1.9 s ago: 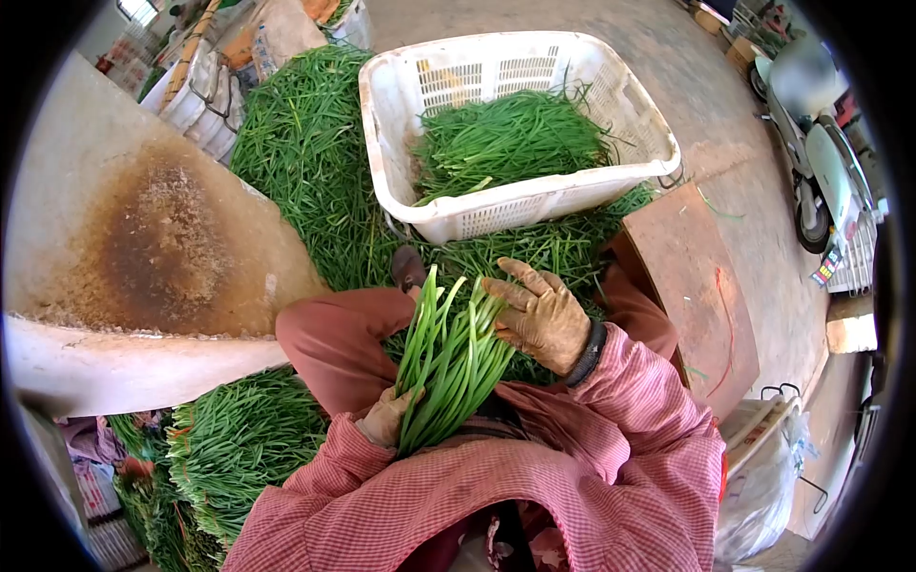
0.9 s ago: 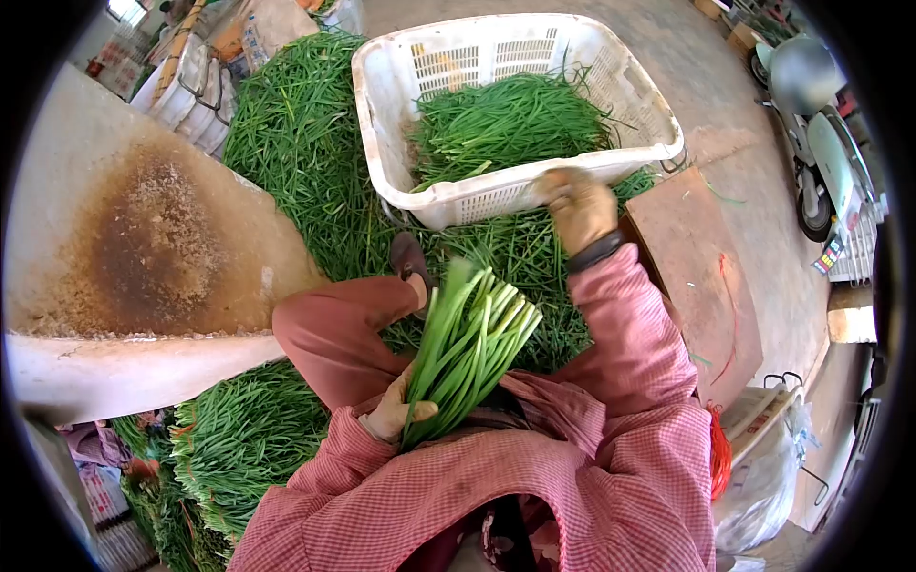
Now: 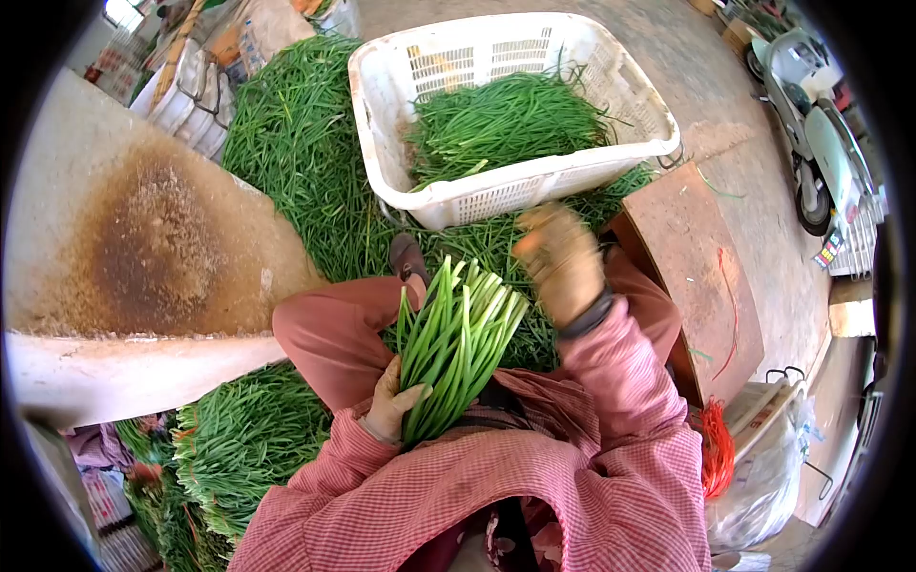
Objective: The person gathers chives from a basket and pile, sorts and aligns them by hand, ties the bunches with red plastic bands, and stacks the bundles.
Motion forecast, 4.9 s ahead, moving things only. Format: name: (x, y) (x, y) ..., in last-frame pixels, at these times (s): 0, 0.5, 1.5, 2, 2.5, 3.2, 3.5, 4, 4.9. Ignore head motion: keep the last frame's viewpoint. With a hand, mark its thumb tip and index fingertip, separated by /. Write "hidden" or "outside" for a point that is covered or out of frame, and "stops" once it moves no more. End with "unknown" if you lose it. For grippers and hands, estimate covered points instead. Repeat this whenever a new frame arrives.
bunch of green chives: (455, 352) (445, 351) (439, 352) (431, 357) (375, 294) (281, 265) (364, 296) (365, 297) (367, 288)
left hand: (427, 388)/(427, 349) (411, 385)/(428, 357) (427, 311)/(441, 302) (470, 322)/(481, 272) (361, 172)/(376, 138) (393, 371)/(415, 358) (451, 410)/(449, 407) (460, 399)/(459, 395) (473, 380)/(500, 368)
right hand: (516, 264)/(519, 241) (559, 215)/(574, 197) (488, 299)/(462, 246) (468, 286)/(483, 215) (406, 319)/(389, 264) (505, 299)/(503, 298) (508, 302)/(506, 294) (411, 350)/(407, 336) (336, 202)/(308, 192)

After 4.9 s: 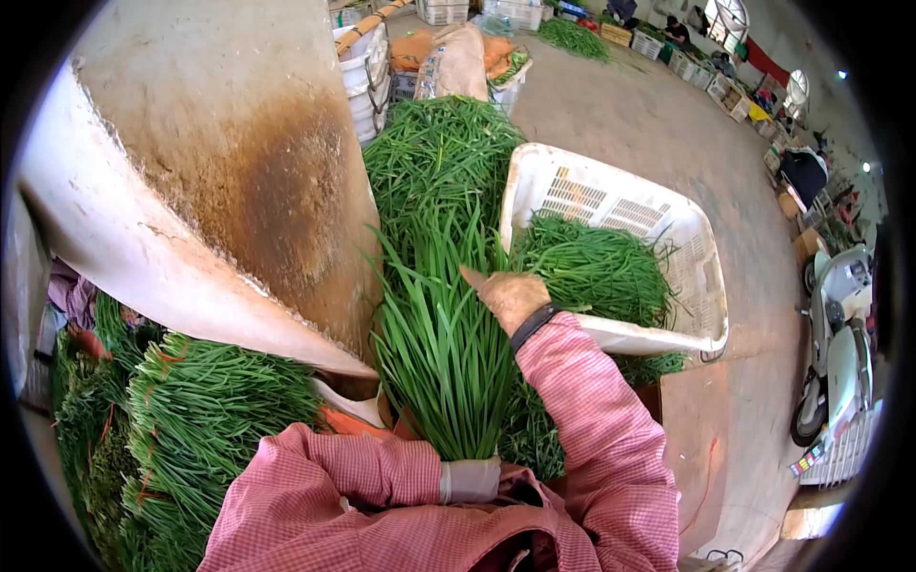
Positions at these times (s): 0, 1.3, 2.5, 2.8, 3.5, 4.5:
bunch of green chives: (449, 357) (449, 348) (455, 350) (456, 354) (465, 376) (471, 384)
left hand: (502, 472)/(526, 471) (501, 481)/(522, 482) (507, 497)/(525, 493) (511, 498)/(526, 493) (515, 497)/(520, 493) (507, 507)/(504, 498)
right hand: (489, 284)/(471, 261) (503, 233)/(510, 209) (493, 227)/(509, 220) (489, 219)/(490, 220) (440, 275)/(421, 269) (409, 289)/(424, 262)

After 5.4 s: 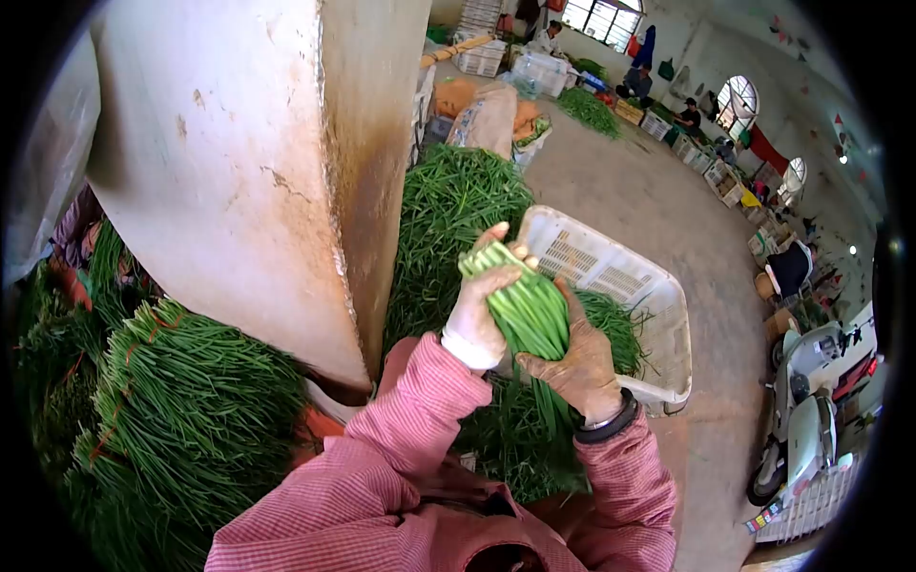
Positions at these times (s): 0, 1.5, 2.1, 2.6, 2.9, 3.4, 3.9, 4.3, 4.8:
bunch of green chives: (530, 315) (534, 395) (525, 411) (496, 444) (476, 432) (518, 459) (500, 455) (501, 455) (505, 434)
left hand: (508, 269)/(505, 231) (515, 471)/(538, 437) (495, 469)/(516, 438) (508, 511)/(530, 479) (483, 501)/(504, 478) (498, 492)/(541, 419) (502, 490)/(511, 469) (503, 485)/(510, 466) (531, 474)/(538, 459)
right hand: (519, 359)/(573, 272) (636, 389)/(630, 384) (588, 402)/(590, 377) (576, 475)/(589, 430) (633, 445)/(622, 437) (564, 432)/(551, 415) (623, 453)/(619, 452) (658, 450)/(654, 448) (571, 462)/(603, 447)

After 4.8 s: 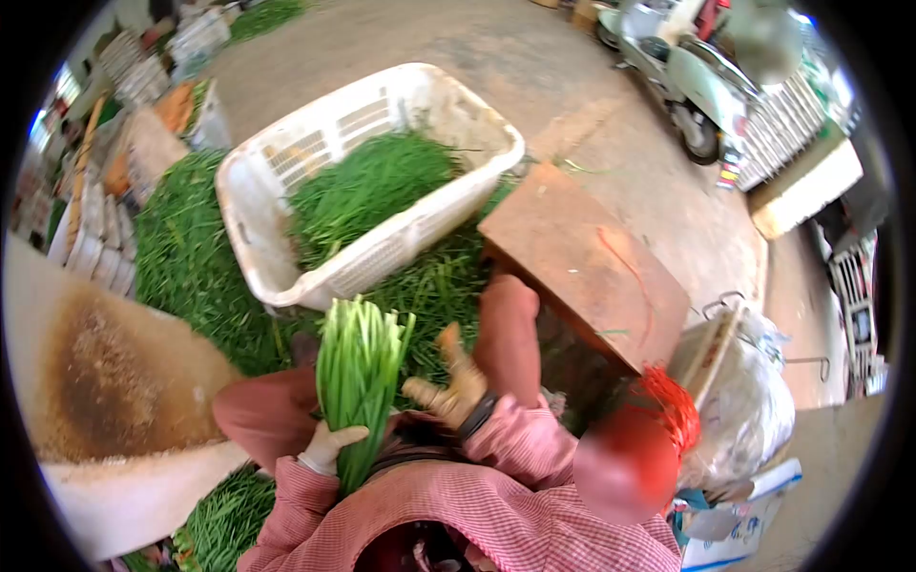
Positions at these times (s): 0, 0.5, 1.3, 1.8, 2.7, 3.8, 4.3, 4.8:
bunch of green chives: (358, 383) (603, 319) (587, 284) (527, 193) stops
bunch of green chives: hidden hidden hidden hidden hidden (347, 270) (368, 259) (355, 250)
white plastic basket: (369, 186) (369, 186) (369, 186) (362, 190) (318, 197) (285, 198) (276, 180) (357, 177)
left hand: (377, 430)/(382, 397) (591, 367)/(573, 294) (312, 225)/(301, 205) (250, 242)/(231, 234) (247, 238)/(232, 223) (244, 239)/(232, 219) (244, 224)/(229, 197) (329, 194)/(333, 207)
right hand: (400, 382)/(430, 324) (618, 271)/(613, 273) (599, 239)/(615, 232) (433, 161)/(429, 145) (309, 262)/(310, 247) (340, 287)/(326, 290) (355, 276)/(345, 277) (349, 261)/(348, 260)

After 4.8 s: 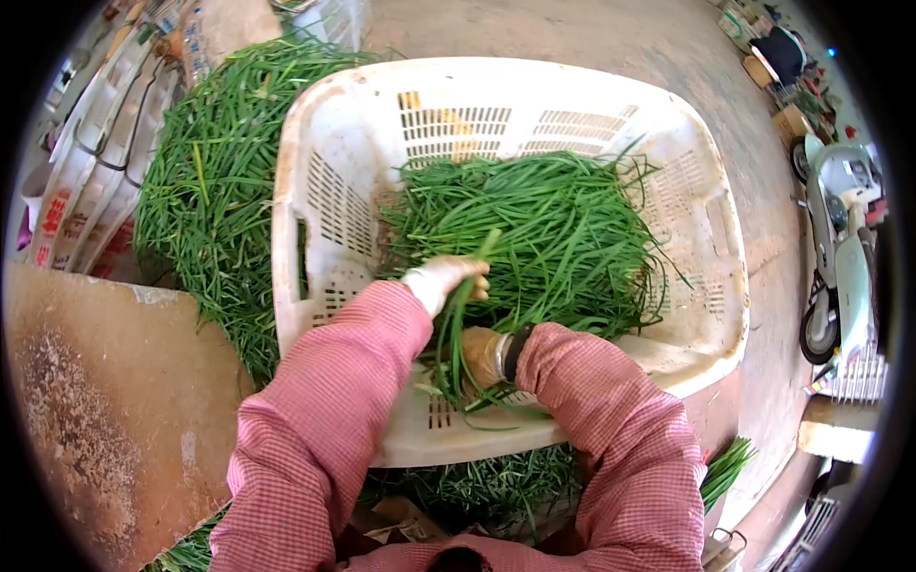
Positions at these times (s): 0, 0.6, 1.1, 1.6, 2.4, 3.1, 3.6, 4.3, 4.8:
bunch of green chives: (479, 369) (546, 288) hidden outside outside outside outside outside outside
left hand: (483, 248)/(476, 265) (535, 311)/(480, 242) (795, 427)/outside unknown
right hand: (464, 390)/(462, 372) (524, 257)/(538, 226) unknown

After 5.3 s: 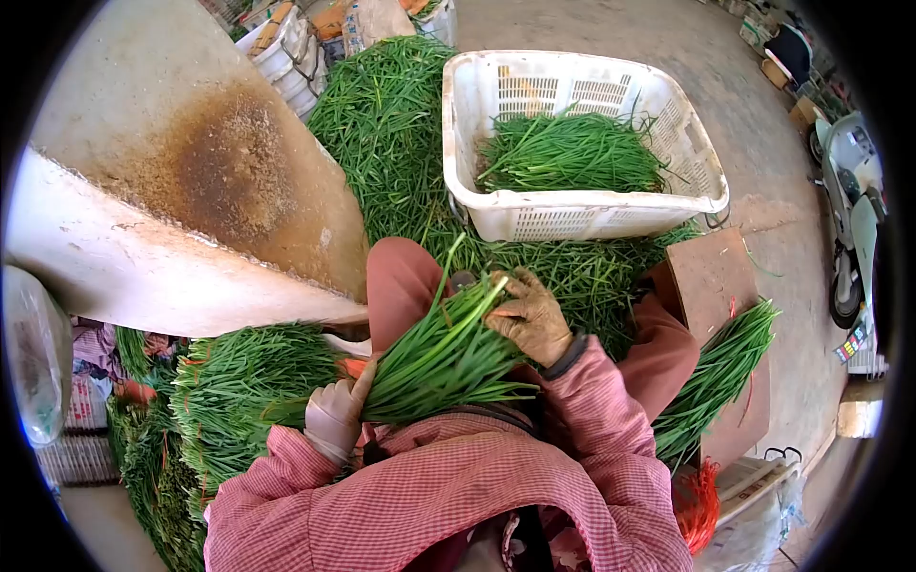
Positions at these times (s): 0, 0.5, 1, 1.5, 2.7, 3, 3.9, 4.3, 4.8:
bunch of green chives: (432, 363) (429, 375) (430, 374) (429, 355) (437, 371) (437, 370) (443, 372) (420, 355) (409, 354)
left hand: (356, 401)/(369, 362) (352, 392)/(375, 359) (351, 385)/(376, 354) (358, 432)/(373, 389) (371, 431)/(373, 377) (372, 426)/(374, 372) (373, 427)/(375, 375) (366, 440)/(379, 397) (367, 435)/(385, 415)
right hand: (500, 324)/(501, 303) (471, 325)/(488, 322) (478, 328)/(502, 326) (497, 272)/(484, 278) (468, 303)/(472, 288) (551, 267)/(545, 263) (553, 278)/(543, 238) (613, 251)/(614, 232) (570, 242)/(560, 246)

